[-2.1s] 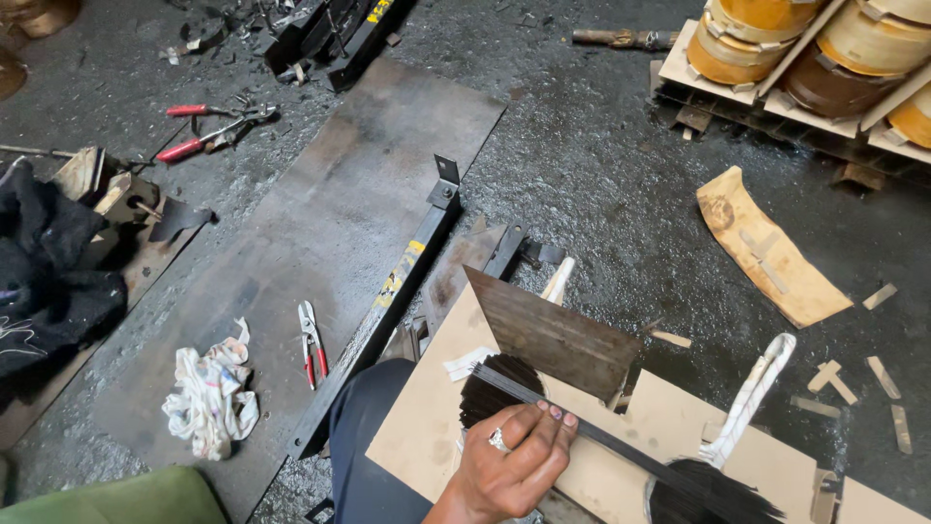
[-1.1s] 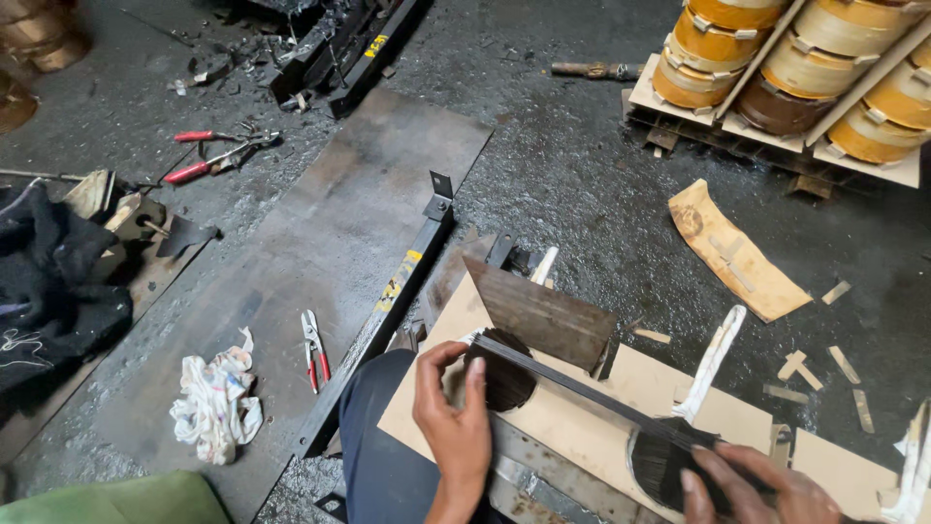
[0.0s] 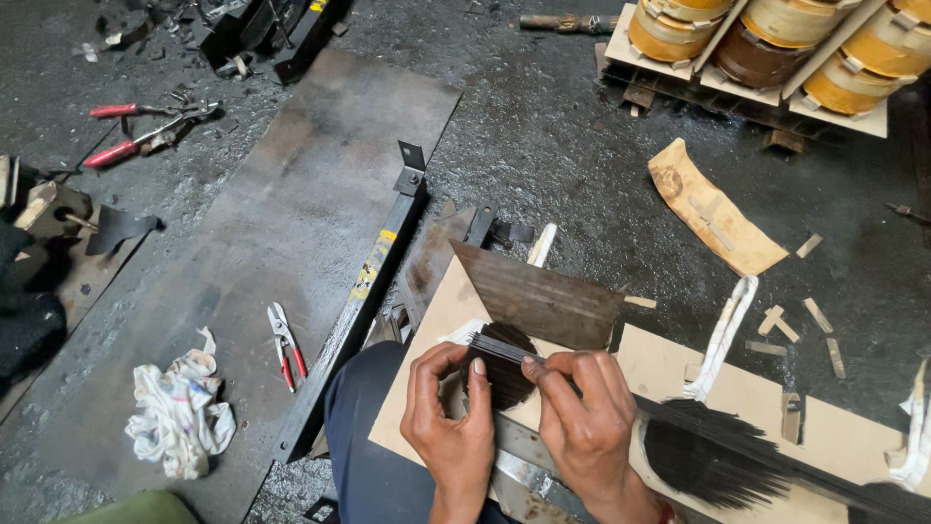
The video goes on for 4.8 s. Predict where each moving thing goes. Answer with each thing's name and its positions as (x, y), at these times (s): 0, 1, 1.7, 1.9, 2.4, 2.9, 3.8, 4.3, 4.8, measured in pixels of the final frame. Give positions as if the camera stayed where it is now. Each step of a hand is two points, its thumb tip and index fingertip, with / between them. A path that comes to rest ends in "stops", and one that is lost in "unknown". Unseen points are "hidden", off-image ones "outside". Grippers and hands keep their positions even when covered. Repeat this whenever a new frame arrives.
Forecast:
left hand: (476, 362)/(460, 353) (479, 366)/(463, 350) (452, 372)/(437, 356) (446, 376)/(431, 359) (440, 377)/(424, 360) (444, 379)/(427, 363) (486, 373)/(469, 367) (476, 382)/(459, 380) (474, 383)/(456, 388)
right hand: (540, 374)/(535, 363) (541, 373)/(541, 362) (518, 377)/(510, 364) (502, 377)/(498, 367) (488, 375)/(486, 366) (503, 384)/(490, 371) (552, 398)/(534, 370) (547, 409)/(548, 400) (575, 435)/(580, 425)

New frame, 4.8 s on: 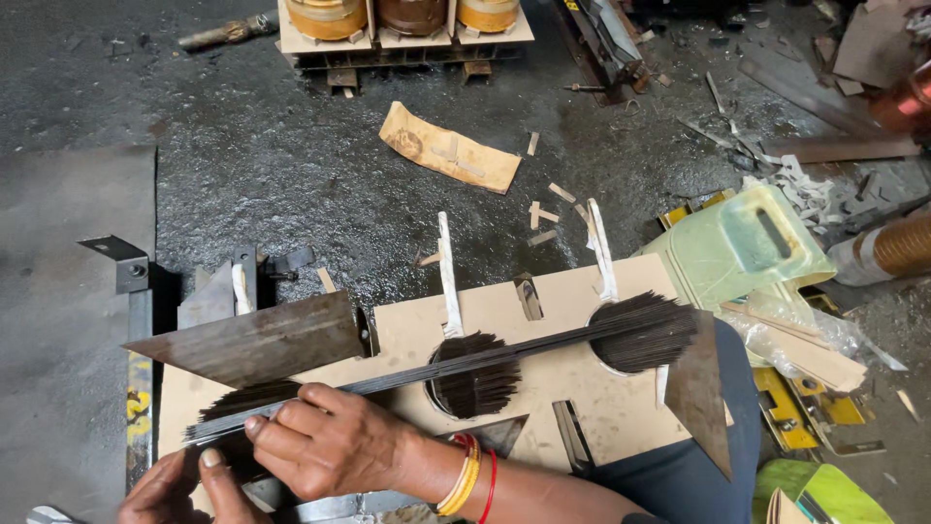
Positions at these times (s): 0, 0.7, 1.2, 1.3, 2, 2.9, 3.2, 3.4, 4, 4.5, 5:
knife with tape-wrapped handle: (356, 507) (356, 507) (356, 507) (356, 507) hidden (632, 399) (619, 403) (585, 393) stops
trapezoid steel lamination sheet: hidden (457, 461) (457, 461) (457, 461) (457, 461) (493, 467) (508, 467) (515, 448) (454, 250) (402, 313) (396, 363)
left hand: (209, 454)/(192, 473) (309, 472)/(298, 463) (310, 418)/(305, 402) (303, 408)/(301, 392) outside/(507, 434) outside/(495, 443) (527, 505)/(546, 456) (553, 503)/(571, 463) (445, 405)/(396, 355) (433, 421)/(394, 375) (319, 446)/(314, 404)
right hand: (275, 451)/(277, 438) (542, 415)/(539, 389) (537, 352)/(543, 350) (535, 353)/(532, 345) (514, 511)/(509, 486) (703, 430)/(701, 405) (670, 456)/(658, 419) (608, 463)/(594, 442) (514, 309)/(520, 292) (476, 340)/(475, 324) (479, 372)/(471, 359)

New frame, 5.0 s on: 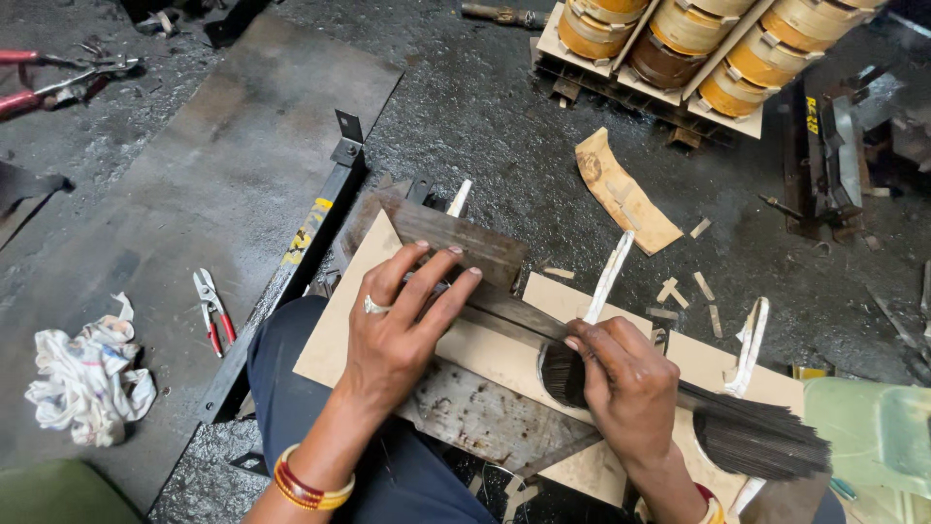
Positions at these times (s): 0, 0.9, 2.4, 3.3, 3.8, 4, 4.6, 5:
knife with tape-wrapped handle: (624, 444) (624, 444) (624, 444) (677, 488) (708, 513) (688, 480) outside outside
trapezoid steel lamination sheet: (502, 304) (489, 314) (469, 302) hidden hidden hidden hidden hidden
left hand: (443, 310)/(465, 276) (414, 301)/(434, 288) (415, 285)/(430, 268) unknown
right hand: (574, 342)/(575, 327) (577, 356)/(564, 342) (547, 330)/(552, 316) (687, 509)/(695, 484) (690, 503)/(703, 475) (685, 492)/(697, 462) outside/(719, 513) (680, 516)/(689, 472)

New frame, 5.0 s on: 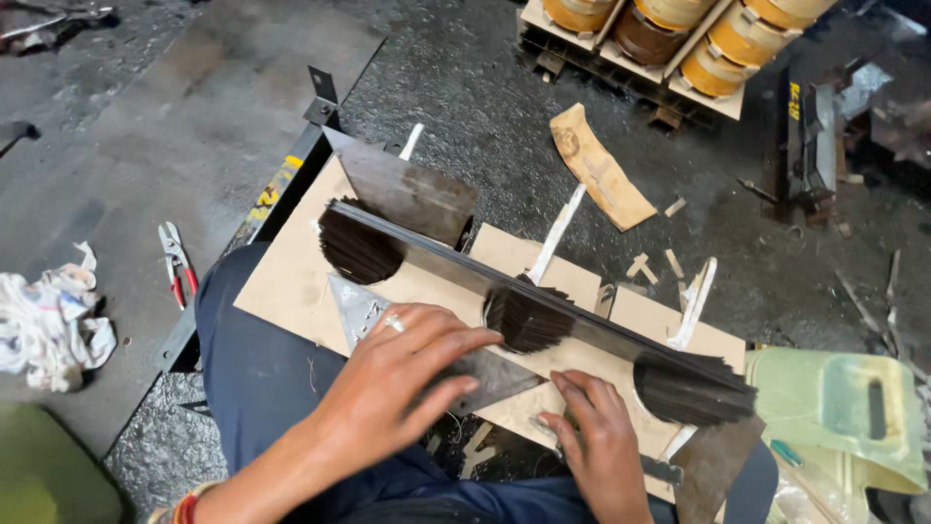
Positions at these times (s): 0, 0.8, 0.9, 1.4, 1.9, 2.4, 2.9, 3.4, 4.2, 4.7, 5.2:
knife with tape-wrapped handle: (640, 461) (640, 461) (640, 461) (573, 447) (578, 428) (594, 398) (618, 325) (565, 380) (550, 347) (543, 348) (604, 345)
trapezoid steel lamination sheet: (473, 376) (419, 356) (418, 362) (416, 367) (409, 327) (301, 301) (265, 277) (291, 299) (494, 194) (662, 253) (650, 309)
left hand: (452, 397)/(476, 334) (392, 404)/(438, 321) (391, 410)/(438, 326) (388, 380)/(435, 341) (365, 329)/(410, 298) (276, 304)/(273, 293) (254, 290)/(249, 279) (256, 305)/(252, 291) (398, 201)/(408, 183) (573, 247)/(597, 233) (570, 290)/(595, 281)
right hand: (552, 421)/(562, 379) (520, 387)/(517, 360) (517, 392)/(517, 367) (575, 426)/(594, 380) (599, 457)/(603, 424) (644, 428)/(636, 407) (641, 328)/(638, 308) (589, 397)/(585, 384) (561, 379)/(562, 364) (552, 394)/(549, 377) (636, 384)/(658, 370)

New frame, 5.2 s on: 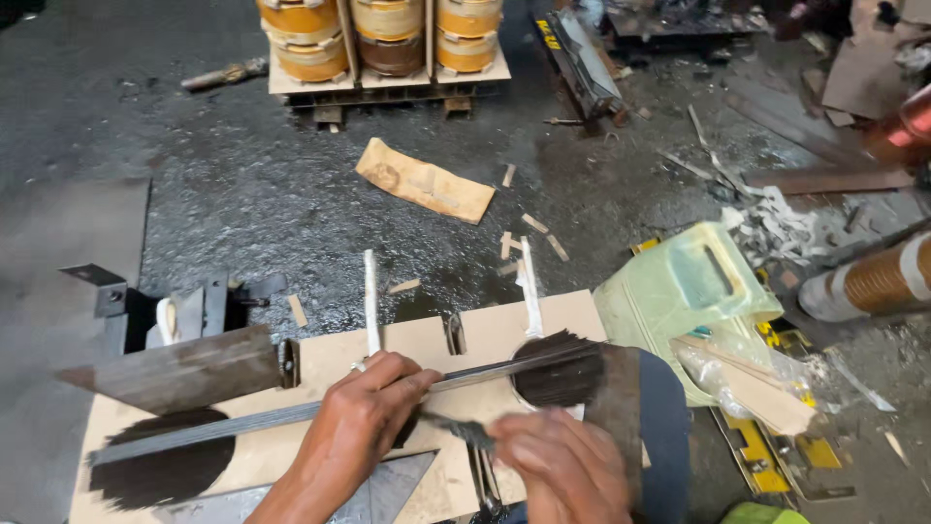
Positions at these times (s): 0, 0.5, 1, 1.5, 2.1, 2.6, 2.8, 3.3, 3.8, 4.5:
knife with tape-wrapped handle: (473, 434) (707, 478) (670, 384) (660, 371) (633, 377) (576, 395) (566, 414) (554, 417) (555, 407) (560, 413)
trapezoid steel lamination sheet: (495, 370) (505, 372) (497, 380) (489, 382) (492, 382) (482, 389) (484, 394) (477, 386) (480, 366) (495, 371)
left hand: (417, 400)/(432, 376) (432, 409)/(461, 371) (441, 414)/(469, 382) (441, 416)/(468, 383) (449, 412)/(476, 378) (448, 414)/(470, 384) (451, 411)/(470, 387) (449, 404)/(459, 392) (449, 392)/(463, 375) (461, 402)/(476, 377)
right hand: (515, 460)/(520, 444) (740, 497)/(726, 480) (722, 387)/(735, 382) (695, 366)/(704, 358) (653, 367)/(644, 357) (586, 400)/(568, 383) (589, 408)/(582, 394) (589, 448)/(597, 462) (583, 457)/(599, 468) (587, 463)/(600, 470)

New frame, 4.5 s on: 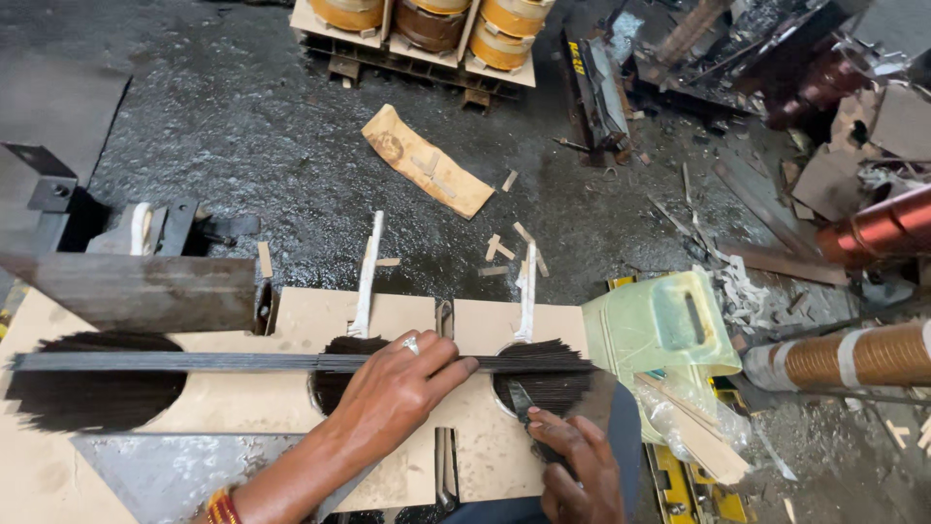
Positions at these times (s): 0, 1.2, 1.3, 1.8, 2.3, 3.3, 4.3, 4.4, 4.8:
knife with tape-wrapped handle: (531, 419) (596, 435) (578, 415) (608, 425) (622, 424) (618, 430) (445, 493) (452, 487) (452, 487)
trapezoid steel lamination sheet: (483, 362) (462, 387) (463, 389) (463, 379) (465, 373) (468, 375) (460, 393) (459, 391) (457, 382)
left hand: (441, 386)/(461, 364) (418, 402)/(444, 387) (420, 403)/(446, 389) (429, 398)/(446, 383) (433, 399)/(449, 384) (439, 407)/(453, 391) (427, 425)/(446, 391) (425, 422)/(447, 389) (429, 412)/(447, 387)
right hand: (546, 474)/(560, 483) (623, 463)/(622, 454) (624, 446)/(606, 418) (633, 447)/(652, 457) (636, 441)/(669, 456) (638, 457)/(667, 469) (432, 521)/(426, 473) (481, 492)/(496, 448) (578, 387)/(584, 384)

